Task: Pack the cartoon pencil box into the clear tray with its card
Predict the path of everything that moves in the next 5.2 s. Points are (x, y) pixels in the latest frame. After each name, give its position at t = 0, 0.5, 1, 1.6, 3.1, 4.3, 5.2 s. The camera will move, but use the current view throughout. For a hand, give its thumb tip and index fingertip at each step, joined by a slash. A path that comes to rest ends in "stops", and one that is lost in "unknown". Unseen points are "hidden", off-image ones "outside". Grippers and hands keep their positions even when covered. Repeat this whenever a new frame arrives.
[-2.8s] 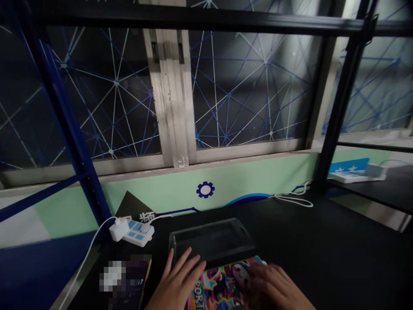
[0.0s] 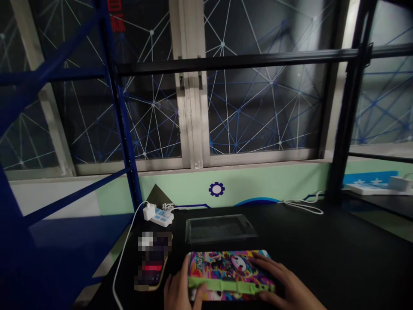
colorful cartoon pencil box: (231, 274) (227, 272) (225, 271) (217, 223) (216, 232) (217, 236) hidden
printed cartoon backing card: (232, 297) (232, 297) (232, 297) (232, 297) (273, 301) (295, 230) (241, 234)
left hand: (195, 281)/(187, 255) (199, 288)/(187, 259) (197, 291)/(187, 260) (204, 230)/(195, 221) (210, 235)/(211, 233) (206, 241)/(212, 232) (208, 230)/(210, 222)
right hand: (261, 291)/(252, 259) (252, 259)/(248, 241) (251, 291)/(244, 251) (233, 229)/(230, 213) outside/(248, 283) (296, 233)/(270, 225) (233, 256)/(223, 231)

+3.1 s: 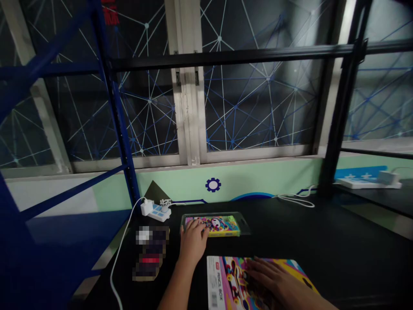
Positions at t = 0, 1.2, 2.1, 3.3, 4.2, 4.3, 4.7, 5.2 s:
colorful cartoon pencil box: (212, 226) (213, 230) hidden hidden (226, 256) (226, 255) (227, 255) (218, 247)
printed cartoon backing card: (259, 284) (285, 222) (233, 225) (219, 233) (227, 272) (227, 274) (226, 276) (216, 262)
clear plastic tray: (216, 226) (214, 230) hidden hidden (225, 259) (226, 259) (227, 258) (218, 250)
left hand: (206, 229)/(208, 227) (202, 234)/(208, 226) (204, 224)/(206, 216) (187, 236)/(182, 229) (187, 280)/(194, 280) (186, 282)/(194, 276) (190, 276)/(191, 253) (186, 264)/(186, 248)
right hand: outside/(241, 272) (289, 226)/(264, 218) (228, 248)/(220, 225) (251, 224)/(246, 220) (265, 259)/(253, 245) (261, 260)/(252, 239) (257, 265)/(256, 249) (242, 243)/(247, 247)

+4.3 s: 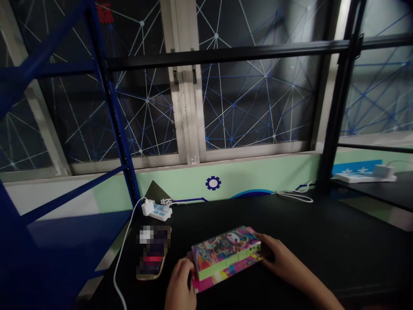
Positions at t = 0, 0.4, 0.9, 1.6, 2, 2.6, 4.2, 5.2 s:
colorful cartoon pencil box: (227, 251) (228, 251) (219, 243) hidden hidden hidden (214, 231) (211, 231)
printed cartoon backing card: (229, 270) (229, 270) (219, 260) (222, 242) (217, 242) (212, 236) (241, 269) (220, 254)
clear plastic tray: (227, 255) (227, 255) (218, 245) hidden hidden hidden (212, 222) (212, 222)
left hand: (189, 279)/(196, 273) (192, 273)/(193, 251) (188, 262)/(188, 245) (176, 255)/(171, 247) (185, 255)/(180, 243) (183, 252)/(184, 244) (196, 259)/(194, 243) (201, 260)/(196, 236)
right hand: (261, 255)/(252, 234) (258, 260)/(256, 244) (243, 239)/(248, 243) (253, 238)/(253, 241) (247, 240)/(253, 241) (199, 275)/(193, 248) outside/(207, 292) (215, 242)/(217, 220)

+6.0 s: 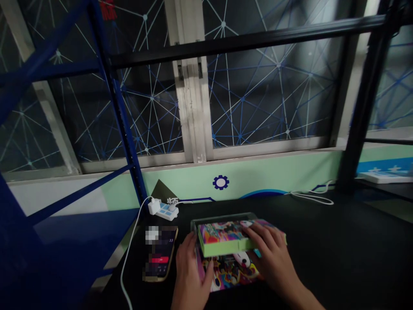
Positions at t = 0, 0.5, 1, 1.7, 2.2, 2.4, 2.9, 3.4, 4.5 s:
colorful cartoon pencil box: (234, 238) (237, 278) (234, 276) (232, 272) (232, 274) (233, 276) (229, 270) (231, 268) (227, 264)
printed cartoon backing card: (234, 270) (242, 244) stops
left hand: (203, 260)/(195, 238) (210, 305)/(197, 256) (209, 306)/(195, 253) (207, 300)/(187, 252) (208, 303)/(190, 252) (208, 305)/(191, 252) (210, 285)/(186, 252) (218, 301)/(202, 261) (220, 301)/(210, 269)
right hand: (250, 242)/(242, 228) outside/(237, 283) (255, 294)/(242, 264) (242, 291)/(234, 259) (242, 269)/(244, 262) (246, 243)/(248, 243) (265, 271)/(259, 252) (262, 254)/(262, 246) (224, 252)/(233, 263)

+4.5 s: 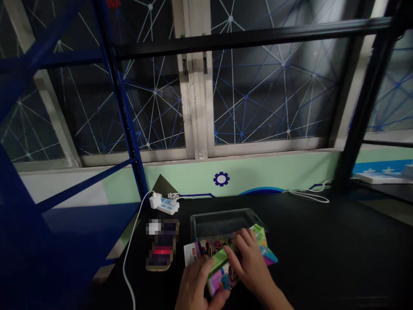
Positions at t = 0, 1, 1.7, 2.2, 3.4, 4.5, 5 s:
colorful cartoon pencil box: (229, 255) (237, 266) (237, 267) (236, 265) (229, 257) (222, 209) (213, 216)
left hand: (222, 289)/(212, 259) (201, 268)/(200, 250) (196, 265)/(199, 248) (207, 303)/(199, 249) (218, 293)/(210, 266) (206, 217)/(194, 203) (207, 225)/(197, 211)
right hand: (226, 244)/(235, 253) (268, 281)/(265, 274) (276, 298)/(270, 263) (277, 278)/(275, 249) (262, 257)/(260, 249) (236, 193)/(237, 190) (223, 204)/(225, 199)

